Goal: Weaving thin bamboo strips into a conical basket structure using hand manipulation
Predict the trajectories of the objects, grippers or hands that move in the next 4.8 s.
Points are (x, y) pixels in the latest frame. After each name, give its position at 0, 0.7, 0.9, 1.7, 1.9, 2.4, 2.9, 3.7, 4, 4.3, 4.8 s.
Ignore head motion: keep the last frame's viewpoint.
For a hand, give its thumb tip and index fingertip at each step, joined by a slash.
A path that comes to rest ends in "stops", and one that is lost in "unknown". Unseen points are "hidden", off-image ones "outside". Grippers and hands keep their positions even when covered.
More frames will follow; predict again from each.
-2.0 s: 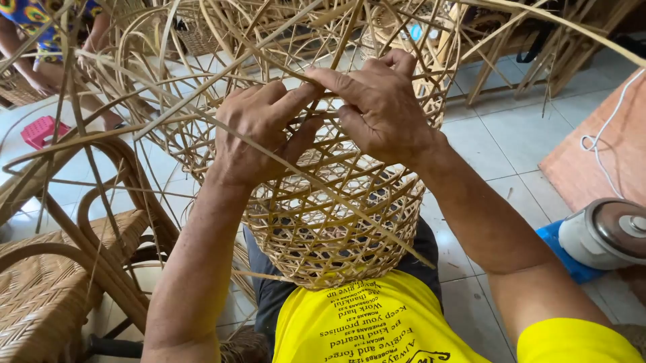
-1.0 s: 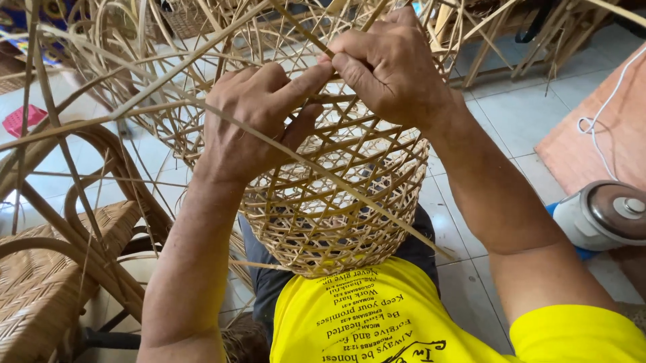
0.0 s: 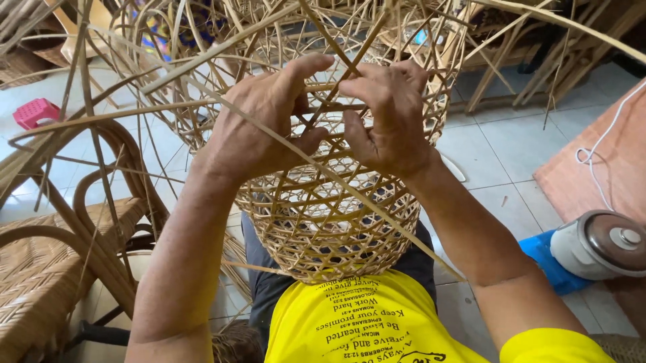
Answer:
woven bamboo basket: (328, 163) (322, 167) (323, 163) (318, 164) (320, 161) (312, 164) (311, 167) (321, 167) (324, 165) (332, 162) (321, 166)
left hand: (312, 126)/(321, 67) (288, 138)/(334, 70) (300, 131)/(325, 70) (307, 131)/(318, 78) (268, 122)/(257, 94) (272, 132)/(275, 112) (276, 129)/(277, 99) (275, 135)/(262, 57) (275, 109)/(285, 55) (279, 119)/(267, 81) (261, 138)/(263, 99)
right hand: (346, 109)/(345, 86) (338, 115)/(333, 104) (337, 112)/(343, 92) (320, 102)/(327, 91) (323, 105)/(320, 77) (318, 110)/(323, 96) (319, 100)/(320, 95) (315, 98)/(317, 88) (319, 92)/(327, 93) (312, 99)/(317, 91) (322, 102)/(323, 95)

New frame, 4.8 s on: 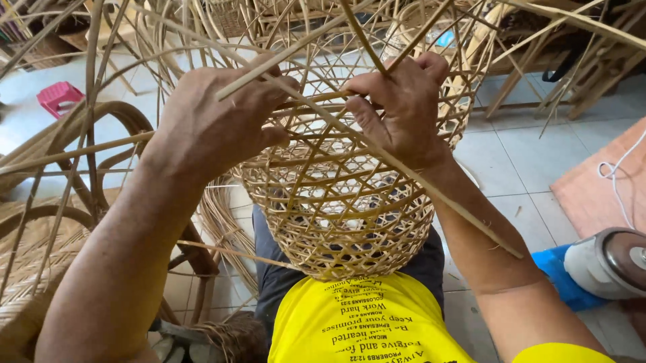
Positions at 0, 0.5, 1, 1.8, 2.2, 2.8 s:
left hand: (283, 130)/(288, 92) (336, 129)/(308, 88) (333, 133)/(304, 88) (333, 136)/(303, 86) (318, 105)/(303, 89) (356, 127)/(308, 98)
right hand: (348, 97)/(348, 90) (361, 94)/(351, 77) (360, 105)/(345, 87) (353, 145)/(352, 128) (314, 162)/(318, 93) (334, 151)/(340, 135)

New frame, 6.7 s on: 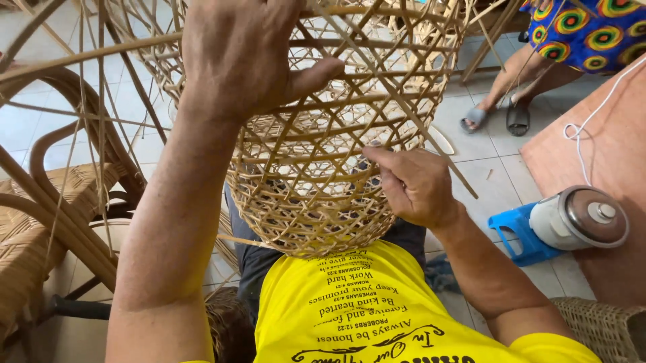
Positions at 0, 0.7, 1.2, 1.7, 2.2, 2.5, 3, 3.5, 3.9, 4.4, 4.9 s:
right hand: (385, 164)/(368, 145) (403, 109)/(387, 83) (413, 75)/(423, 7) (446, 113)/(456, 72) (442, 94)/(447, 72) (459, 89)/(456, 46) (329, 41)/(330, 4) (352, 35)/(336, 19) (350, 29)/(347, 19) (338, 53)/(324, 34) (336, 54)/(325, 40)

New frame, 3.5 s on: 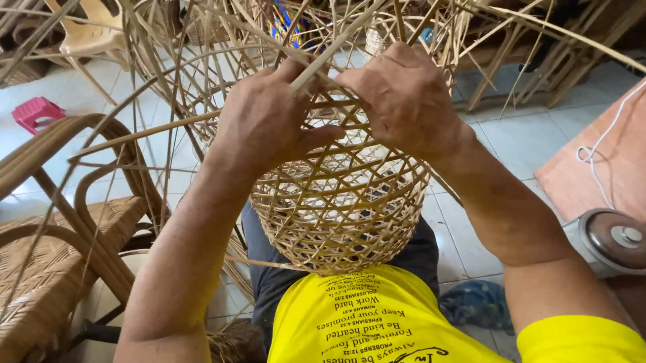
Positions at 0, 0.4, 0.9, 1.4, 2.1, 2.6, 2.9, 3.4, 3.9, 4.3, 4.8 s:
left hand: (343, 134)/(324, 73) (346, 123)/(328, 88) (321, 127)/(318, 80) (311, 118)/(322, 89) (309, 127)/(317, 79) (261, 60)/(257, 21) (279, 82)/(258, 68) (316, 134)/(300, 77) (328, 121)/(300, 78) (327, 116)/(302, 73) (319, 109)/(297, 83)
right hand: (353, 82)/(339, 70) (352, 76)/(348, 69) (342, 96)/(330, 82) (340, 97)/(330, 87) (336, 98)/(328, 91) (347, 104)/(333, 99) (341, 92)/(329, 97) (341, 95)/(333, 87) (350, 103)/(333, 91) (330, 103)/(333, 93) (350, 100)/(340, 94)

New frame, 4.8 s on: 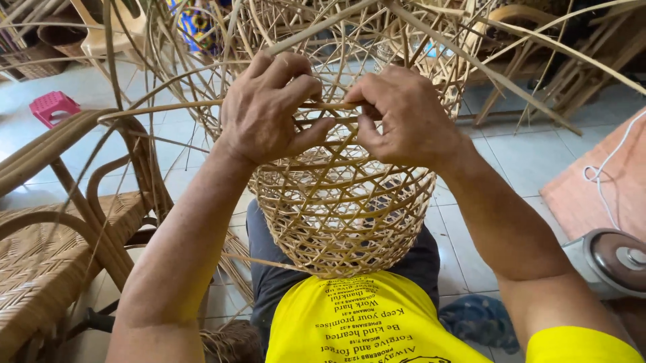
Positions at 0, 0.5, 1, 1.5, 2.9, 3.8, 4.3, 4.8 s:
left hand: (335, 120)/(315, 94) (335, 123)/(325, 87) (253, 86)/(245, 64) outside (309, 76)/(295, 56) (321, 60)/(335, 59) unknown
right hand: (364, 113)/(355, 107) (339, 104)/(358, 105) (345, 105)/(355, 104) (343, 108)/(349, 104) (357, 113)/(348, 95) (364, 113)/(338, 109) (373, 97)/(353, 97) (369, 88)/(350, 89)

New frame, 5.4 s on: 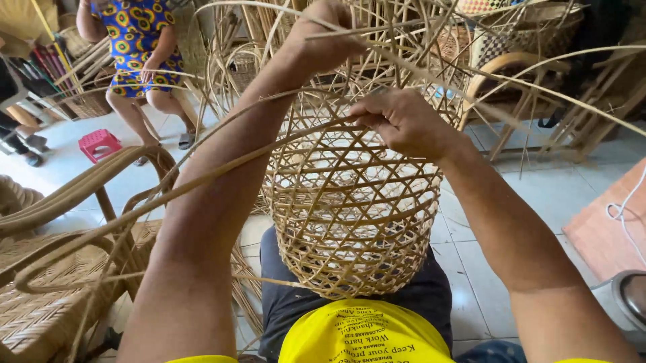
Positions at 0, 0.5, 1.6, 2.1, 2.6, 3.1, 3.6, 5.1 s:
woven bamboo basket: (353, 190) (351, 189) (345, 188) (340, 191) (346, 190) (358, 184) (354, 185) (353, 188)
left hand: (363, 48)/(362, 45) (385, 105)/(381, 104) unknown
right hand: (364, 123)/(351, 121) (357, 111)/(361, 131) (373, 114)/(349, 114) (352, 120)/(342, 122) (361, 121)/(345, 121) (356, 125)/(342, 121) (357, 127)/(347, 129) (359, 121)/(350, 122)

